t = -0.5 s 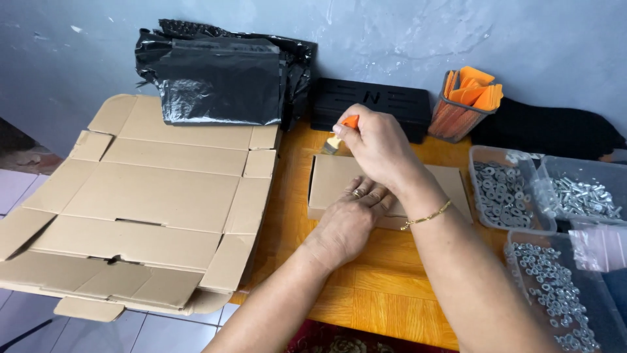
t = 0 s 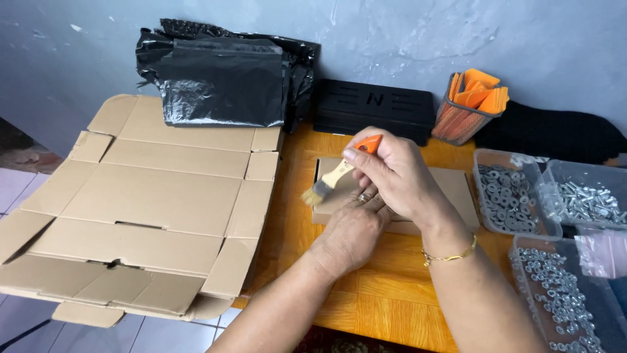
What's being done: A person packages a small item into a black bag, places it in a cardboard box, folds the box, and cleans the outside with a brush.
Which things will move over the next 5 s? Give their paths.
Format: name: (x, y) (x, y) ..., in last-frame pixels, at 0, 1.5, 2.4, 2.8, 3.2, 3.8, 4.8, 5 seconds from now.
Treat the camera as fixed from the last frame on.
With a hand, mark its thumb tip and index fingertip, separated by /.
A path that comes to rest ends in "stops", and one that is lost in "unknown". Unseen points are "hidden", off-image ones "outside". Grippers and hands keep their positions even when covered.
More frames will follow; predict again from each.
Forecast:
paintbrush with orange-tipped handle: (340, 171) (381, 155) (482, 186) (494, 222) (393, 265) (449, 275) (392, 252) (479, 219)
closed brown cardboard box: (395, 194) (393, 198) (395, 197) (394, 198) (400, 200) (410, 196) (409, 212) (404, 211)
left hand: (386, 223)/(398, 207) (404, 245)/(392, 195) (398, 218)/(361, 162) (376, 239)/(356, 172) (365, 235)/(354, 170) (382, 224)/(362, 178) (350, 240)/(357, 190) (345, 240)/(359, 190)
right hand: (348, 152)/(345, 152) (380, 140)/(382, 138) (484, 187)/(485, 181) (495, 218)/(498, 219) (396, 281)/(397, 270) (473, 291)/(466, 277) (403, 274)/(401, 255) (476, 228)/(483, 222)

